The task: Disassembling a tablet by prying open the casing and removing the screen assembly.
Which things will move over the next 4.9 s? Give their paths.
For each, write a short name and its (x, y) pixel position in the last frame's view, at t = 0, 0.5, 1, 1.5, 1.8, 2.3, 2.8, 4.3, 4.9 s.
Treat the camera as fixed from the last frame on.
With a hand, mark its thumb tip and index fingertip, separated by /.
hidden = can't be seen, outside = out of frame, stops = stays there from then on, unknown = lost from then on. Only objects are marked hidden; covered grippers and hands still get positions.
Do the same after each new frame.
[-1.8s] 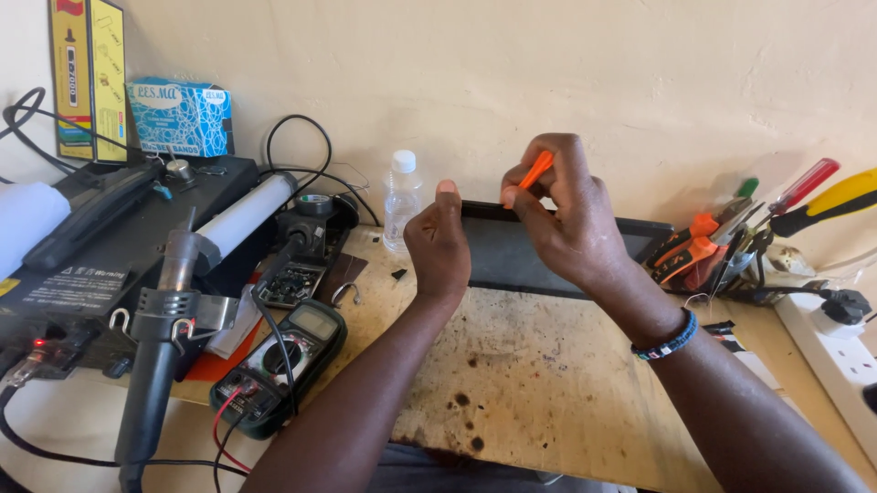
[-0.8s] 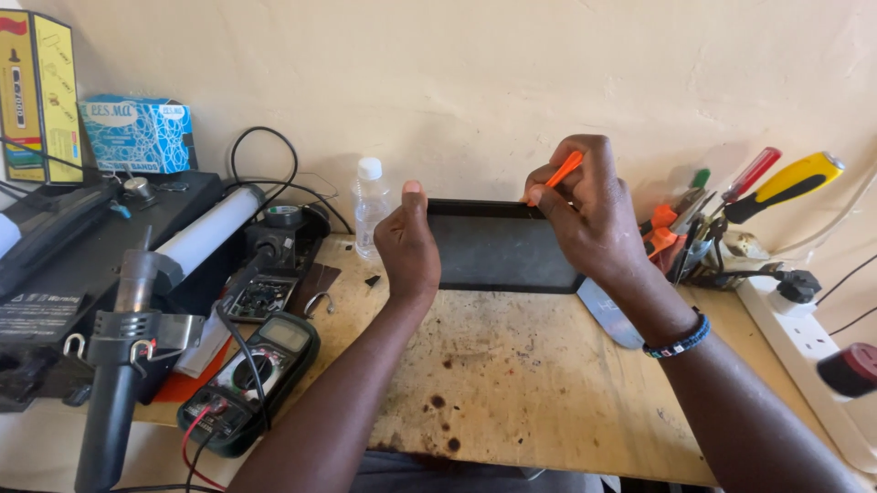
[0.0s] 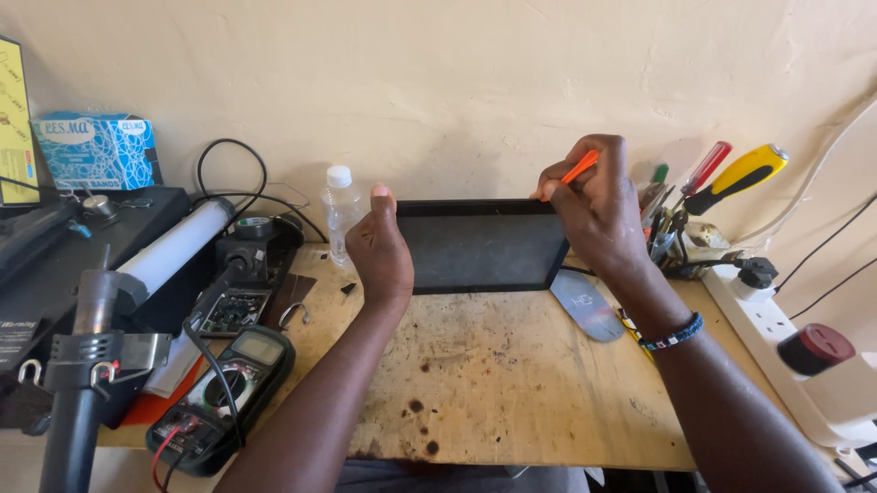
black tablet: (476, 246) (476, 245) (475, 247) (476, 243) (469, 247) (455, 244) (454, 244) (469, 213) (471, 212)
orange plastic pry tool: (574, 173) (603, 169) (607, 173) (610, 184) (610, 180) (601, 183) (605, 183) (590, 183) (615, 189)
left hand: (384, 190)/(404, 238) (383, 192)/(409, 233) (383, 193)/(408, 233) (375, 187)/(398, 237) (367, 188)/(394, 233) (356, 188)/(388, 225) (356, 192)/(387, 219) (336, 198)/(374, 213) (353, 214)/(374, 212)
right hand: (552, 183)/(567, 156) (581, 182)/(600, 154) (589, 185)/(607, 156) (590, 207)/(606, 177) (603, 173)/(616, 156) (586, 181)/(591, 179) (591, 180)/(606, 175) (578, 189)/(571, 184) (612, 170)/(590, 183)

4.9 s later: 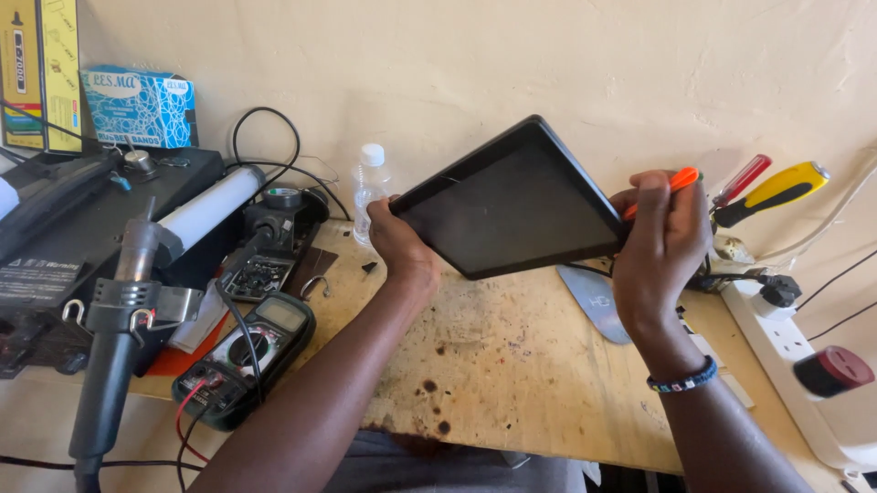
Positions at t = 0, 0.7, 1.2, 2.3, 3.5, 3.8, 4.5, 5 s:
black tablet: (507, 203) (548, 211) (554, 232) (547, 222) stops
orange plastic pry tool: (660, 192) (665, 172) (646, 173) (609, 227) (608, 224) (609, 229) (608, 231) (627, 210)
left hand: (386, 195)/(406, 195) (517, 224)/(495, 194) (522, 256)/(535, 232) stops
right hand: (661, 172)/(634, 183) (669, 158)/(633, 168) (645, 172)/(613, 157) (578, 233)/(585, 217) (581, 227)/(593, 219) (580, 234)/(591, 227) (582, 238)/(592, 232) (594, 214)/(609, 207)

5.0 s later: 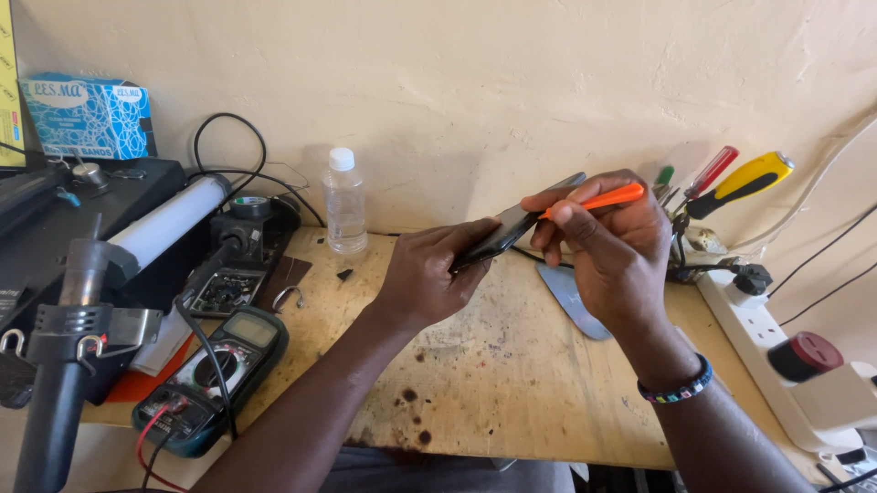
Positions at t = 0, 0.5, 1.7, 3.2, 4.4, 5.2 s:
black tablet: (514, 225) (515, 222) (514, 224) (491, 212) (503, 237) (506, 240)
orange plastic pry tool: (593, 203) (597, 196) (597, 191) (564, 214) (499, 170) (490, 181)
left hand: (490, 249)/(498, 228) (493, 246)/(500, 226) (491, 247)/(499, 226) (469, 227)/(462, 217) (470, 217)/(469, 201) (467, 214)/(465, 201)
right hand: (561, 208)/(576, 200) (563, 200)/(577, 191) (570, 197)/(585, 190) (524, 221)/(528, 196) (472, 188)/(468, 177) (473, 205)/(461, 192)

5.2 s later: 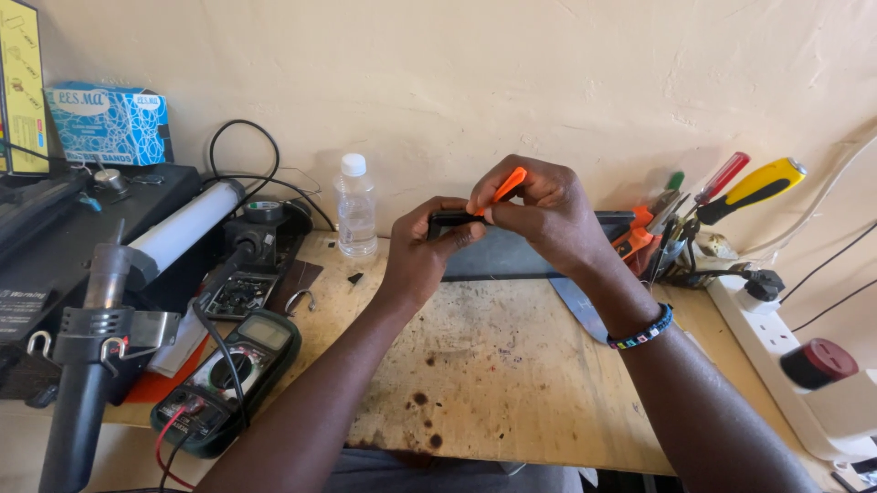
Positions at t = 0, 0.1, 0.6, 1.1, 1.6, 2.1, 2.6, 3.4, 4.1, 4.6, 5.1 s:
black tablet: (518, 246) (517, 247) (515, 244) (517, 245) (520, 245) (523, 247) (524, 246) (522, 247) (517, 244) (501, 239) (502, 241)
orange plastic pry tool: (504, 189) (522, 185) (591, 175) (516, 187) (511, 189) (537, 192) (545, 192) (550, 198) (617, 194) (641, 190) (634, 178)
left hand: (480, 221)/(478, 208) (479, 218)/(479, 204) (481, 221)/(476, 205) (480, 219)/(478, 206) (473, 205)/(485, 209) (474, 206)/(486, 213) (475, 206)/(485, 212) (475, 204)/(485, 212) (477, 203)/(483, 212) (442, 191)/(446, 200) (445, 200)/(449, 210)
right hand: (487, 213)/(475, 200) (505, 213)/(493, 200) (574, 196)/(578, 168) (509, 200)/(508, 161) (491, 204)/(500, 163) (517, 204)/(528, 158) (525, 205)/(540, 158) (529, 207)/(556, 160) (592, 202)/(630, 158) (624, 199)/(642, 161) (621, 177)/(642, 152)

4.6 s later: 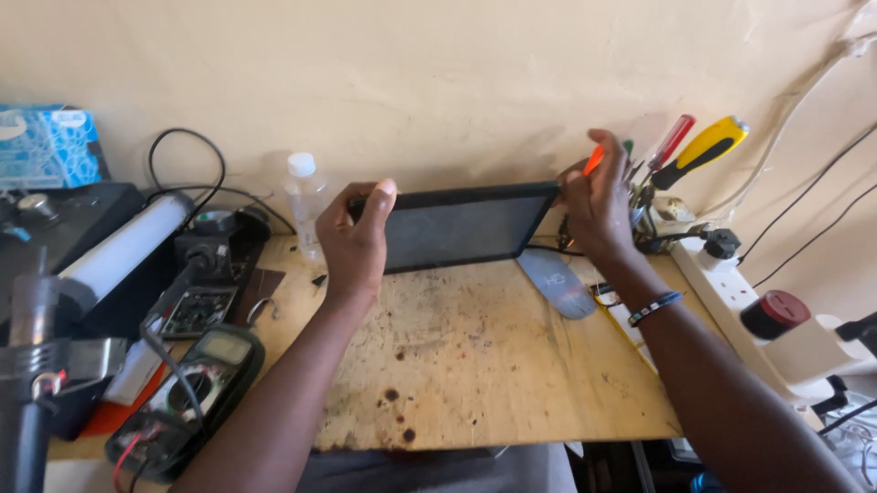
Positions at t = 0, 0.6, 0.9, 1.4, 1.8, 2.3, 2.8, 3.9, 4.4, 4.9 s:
black tablet: (455, 226) (455, 228) (457, 230) (461, 229) (460, 229) (458, 223) (459, 226) (440, 224) (439, 228) (435, 230)
orange plastic pry tool: (591, 163) (576, 152) (536, 170) (532, 170) (564, 166) (582, 156) (583, 175) (578, 159) (492, 178) (472, 182)
left hand: (388, 183)/(395, 192) (392, 192)/(399, 202) (394, 195)/(401, 205) (397, 194)/(405, 204) (397, 192)/(405, 202) (398, 193)/(406, 204) (394, 190)/(399, 204) (345, 190)/(379, 206) (343, 194)/(381, 205) (333, 197)/(379, 197)
right hand: (575, 173)/(589, 133) (563, 151)/(581, 125) (513, 176)/(533, 154) (507, 177)/(523, 162) (544, 170)/(551, 161) (573, 163)/(576, 155) (573, 175)/(577, 168) (552, 167)/(571, 151) (478, 182)/(461, 164) (445, 195)/(437, 191)

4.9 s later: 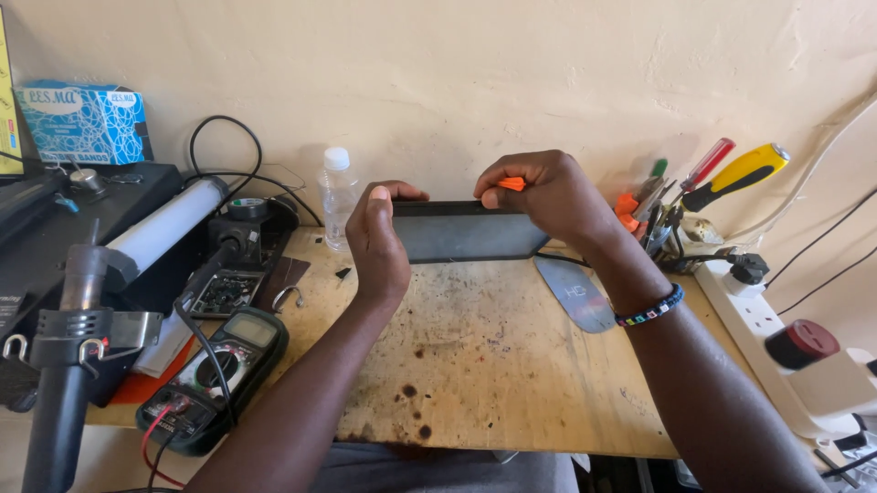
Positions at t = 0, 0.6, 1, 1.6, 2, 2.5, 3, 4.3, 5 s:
black tablet: (469, 230) (472, 225) (477, 228) (479, 234) (443, 230) (348, 282) (283, 247) (326, 227) (368, 263)
orange plastic pry tool: (508, 185) (510, 177) (562, 181) (571, 223) (568, 212) (450, 243) (437, 257) (459, 266) (485, 261)
left hand: (374, 190)/(416, 194) (378, 198)/(404, 178) (382, 200)/(407, 196) (381, 203)/(410, 188) (313, 165)/(351, 194) (284, 117)/(305, 159) (242, 98)/(252, 135) (282, 93)/(296, 124) (311, 98)/(334, 147)
right hand: (481, 196)/(473, 192) (483, 186)/(478, 183) (535, 190)/(523, 182) (546, 220)/(536, 225) (541, 219)/(529, 213) (454, 264)/(435, 242) (432, 279)/(431, 270) (449, 314)/(452, 276) (478, 290)/(475, 281)

